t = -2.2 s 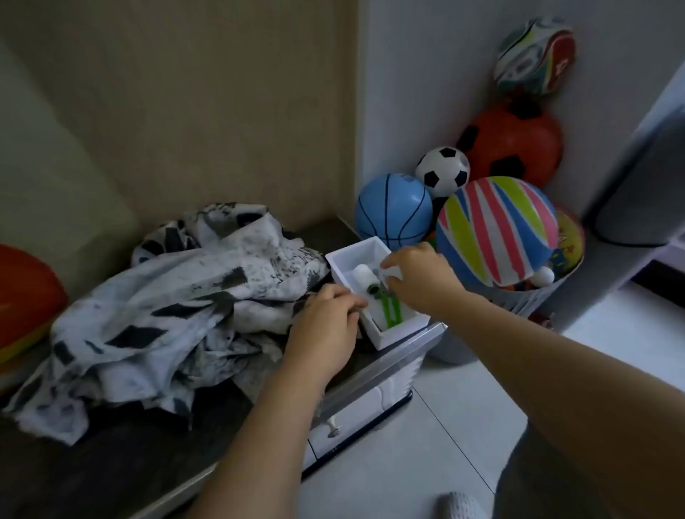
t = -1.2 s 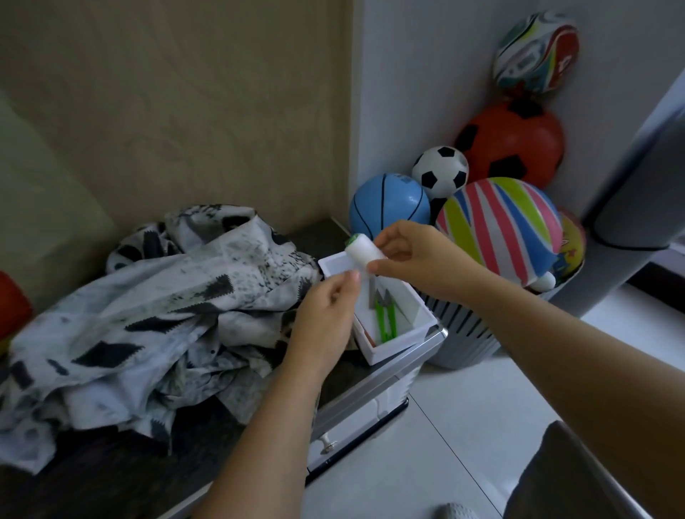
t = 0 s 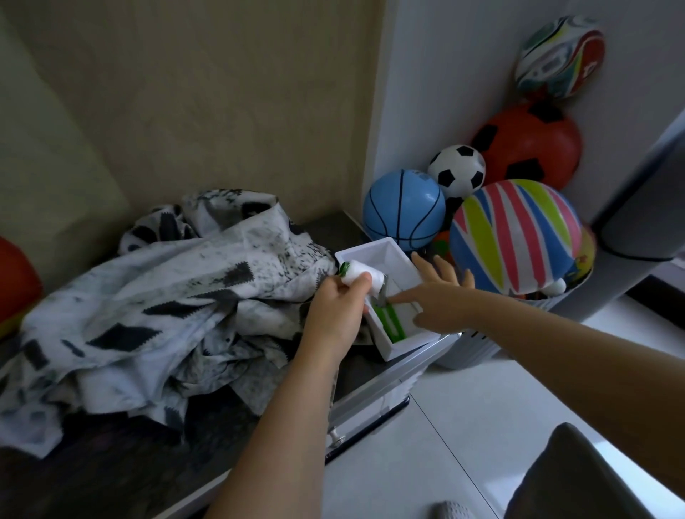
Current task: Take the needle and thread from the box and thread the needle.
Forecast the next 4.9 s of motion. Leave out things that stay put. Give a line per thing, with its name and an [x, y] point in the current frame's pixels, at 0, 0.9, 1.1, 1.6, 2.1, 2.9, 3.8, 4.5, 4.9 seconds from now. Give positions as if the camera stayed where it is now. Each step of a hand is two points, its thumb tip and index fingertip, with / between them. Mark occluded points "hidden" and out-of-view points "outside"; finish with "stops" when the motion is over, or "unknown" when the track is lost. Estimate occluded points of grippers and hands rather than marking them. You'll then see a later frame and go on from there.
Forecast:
spool of white thread: [362, 276] [362, 277] [362, 277] [360, 276] [353, 280] [356, 276] [397, 294] [388, 304] [399, 300]
left hand: [364, 273]/[362, 278] [365, 271]/[359, 274] [365, 270]/[359, 274] [365, 272]/[362, 275] [354, 273]/[361, 278] [355, 274]/[363, 276] [410, 298]/[393, 285] [405, 306]/[387, 293] [414, 307]/[404, 291]
right hand: [417, 317]/[384, 296] [409, 301]/[412, 273] [406, 301]/[407, 277] [396, 300]/[401, 282] [414, 283]/[413, 278] [403, 256]/[407, 269] [403, 292]/[401, 299] [441, 279]/[436, 290] [404, 305]/[401, 310]

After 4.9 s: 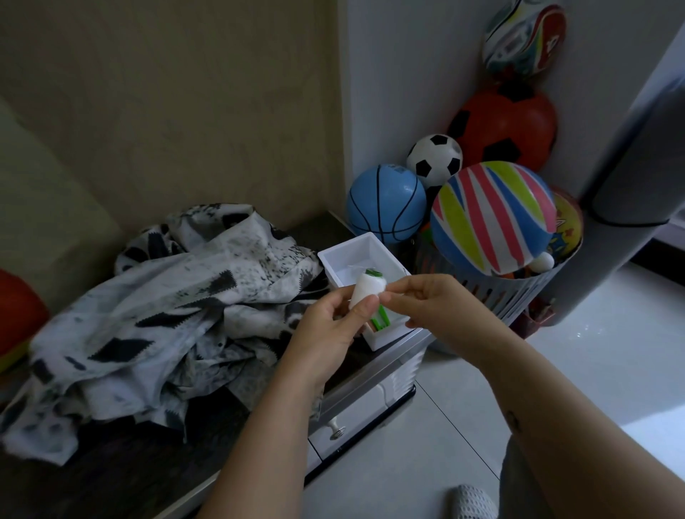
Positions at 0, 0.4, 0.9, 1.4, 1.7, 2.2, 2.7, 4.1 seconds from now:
spool of white thread: [367, 290] [353, 289] [361, 307] [350, 297] [364, 288] [371, 292] stops
sewing needle: hidden hidden hidden [407, 245] [435, 212] [410, 223] [371, 260] [317, 236]
length of white thread: hidden hidden hidden [403, 262] [421, 252] [416, 246] hidden hidden
left hand: [379, 295]/[377, 282] [367, 293]/[366, 284] [372, 311]/[378, 304] [358, 299]/[356, 283] [370, 288]/[363, 266] [387, 248]/[401, 233] [377, 264]/[383, 258] [334, 258]/[347, 263]
right hand: [376, 295]/[373, 300] [394, 262]/[386, 259] [372, 297]/[368, 296] [425, 244]/[415, 258] [446, 221]/[436, 227] [424, 228]/[415, 239] [373, 262]/[352, 274] [340, 274]/[334, 258]

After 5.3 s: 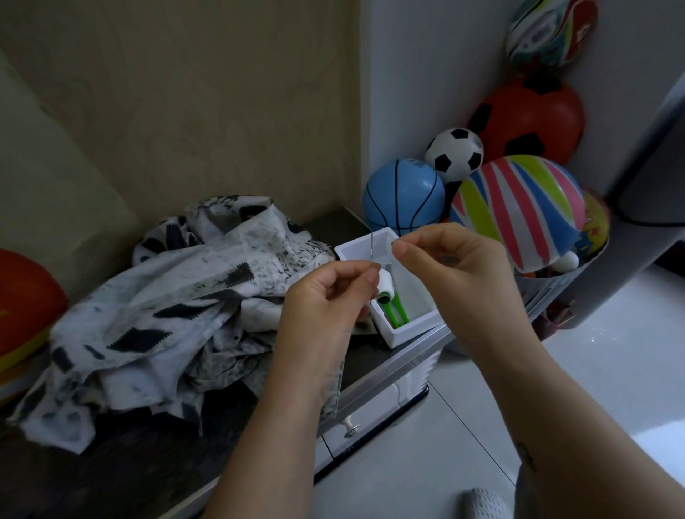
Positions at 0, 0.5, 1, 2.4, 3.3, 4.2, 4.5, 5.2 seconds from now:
sewing needle: [371, 248] [379, 250] [381, 251] [387, 255] [389, 259] hidden hidden [344, 231]
left hand: [377, 267]/[384, 264] [383, 272]/[393, 263] [384, 272]/[396, 267] [388, 276]/[400, 270] [386, 276]/[397, 268] [377, 272]/[386, 263] [377, 277]/[384, 267] [335, 253]/[346, 243]
right hand: [390, 243]/[394, 248] [390, 246]/[392, 251] [386, 251]/[385, 256] [388, 251]/[387, 258] [391, 254]/[385, 254] [390, 253]/[386, 258] [397, 256]/[388, 266] [395, 257]/[389, 265]

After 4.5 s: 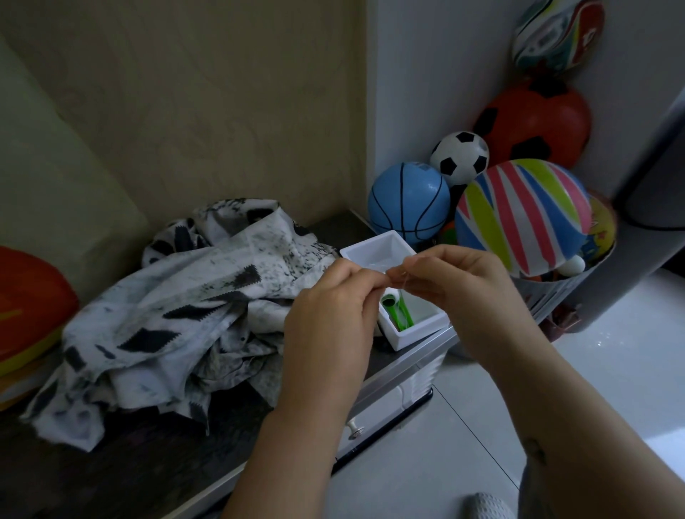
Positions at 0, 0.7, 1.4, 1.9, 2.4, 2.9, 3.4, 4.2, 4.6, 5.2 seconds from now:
sewing needle: hidden [352, 236] [90, 240] [25, 279] outside [74, 390] [135, 433] stops
length of white thread: hidden [366, 242] [283, 248] [251, 269] [231, 310] [296, 273] [361, 236] [336, 226] [264, 338] hidden
left hand: [383, 280]/[390, 270] [342, 257]/[353, 246] [119, 256]/[111, 247] [49, 293]/[45, 277] [22, 341]/[16, 326] [50, 367]/outside [320, 265]/[333, 251] [251, 242]/[263, 271] [207, 283]/[216, 289] [341, 275]/[335, 255]
right hand: [403, 259]/[394, 270] [401, 261]/[394, 268] [386, 243]/[386, 253] [425, 257]/[411, 259] [397, 277]/[396, 291] [331, 255]/[327, 264] [387, 185]/[381, 201] [320, 166]/[322, 181] [284, 202]/[293, 212] [387, 274]/[397, 269]

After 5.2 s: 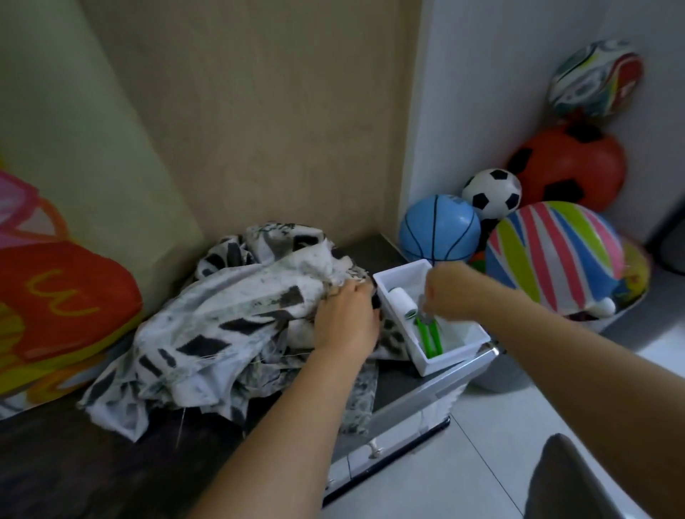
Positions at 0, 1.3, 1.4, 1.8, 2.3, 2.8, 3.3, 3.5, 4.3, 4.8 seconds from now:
green thread snips: [428, 334] [411, 293] [410, 291] [427, 302] [435, 348] stops
length of white thread: hidden [388, 288] [385, 288] [374, 288] [361, 289] [364, 303] [374, 311] [375, 310] [376, 302] [384, 262]
left hand: [376, 299]/[371, 279] [369, 263]/[376, 282] [369, 263]/[376, 282] [363, 264]/[372, 283] [358, 284]/[363, 306] [348, 283]/[352, 285] [357, 278]/[356, 274] [368, 272]/[364, 276] [355, 274]/[345, 279] [375, 260]/[376, 273]
right hand: [420, 302]/[429, 298] [421, 300]/[419, 288] [420, 300]/[419, 290] [431, 302]/[438, 289] [360, 287]/[343, 300] [383, 293]/[373, 294] [393, 289]/[383, 294] [396, 289]/[385, 293] [402, 285]/[390, 290] [403, 283]/[392, 288]

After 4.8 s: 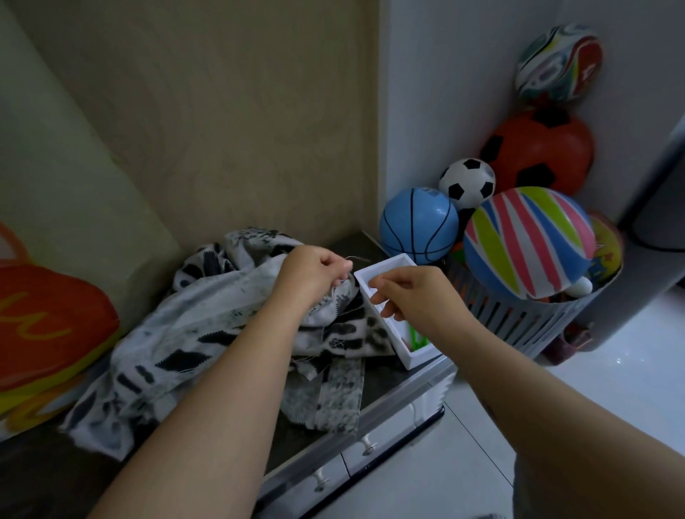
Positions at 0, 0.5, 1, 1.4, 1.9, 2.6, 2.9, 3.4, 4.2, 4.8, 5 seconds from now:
length of white thread: [359, 259] [374, 354] [380, 346] [382, 353] [389, 382] [391, 387] [391, 386] [383, 383] stops
left hand: [350, 258]/[352, 271] [376, 319]/[393, 326] [388, 305]/[404, 308] [386, 308]/[401, 312] [390, 314]/[404, 314] [409, 334]/[424, 341] [414, 337]/[426, 340] [391, 322]/[405, 328] [398, 333]/[401, 333] [402, 338]/[406, 337] [400, 337]/[405, 338]
right hand: [378, 279]/[368, 285] [381, 330]/[371, 337] [382, 317]/[371, 323] [380, 323]/[369, 328] [394, 312]/[389, 319] [407, 326]/[397, 328] [406, 323]/[395, 318] [388, 340]/[396, 304] [390, 335]/[391, 340] [392, 330]/[391, 341] [393, 330]/[391, 340]

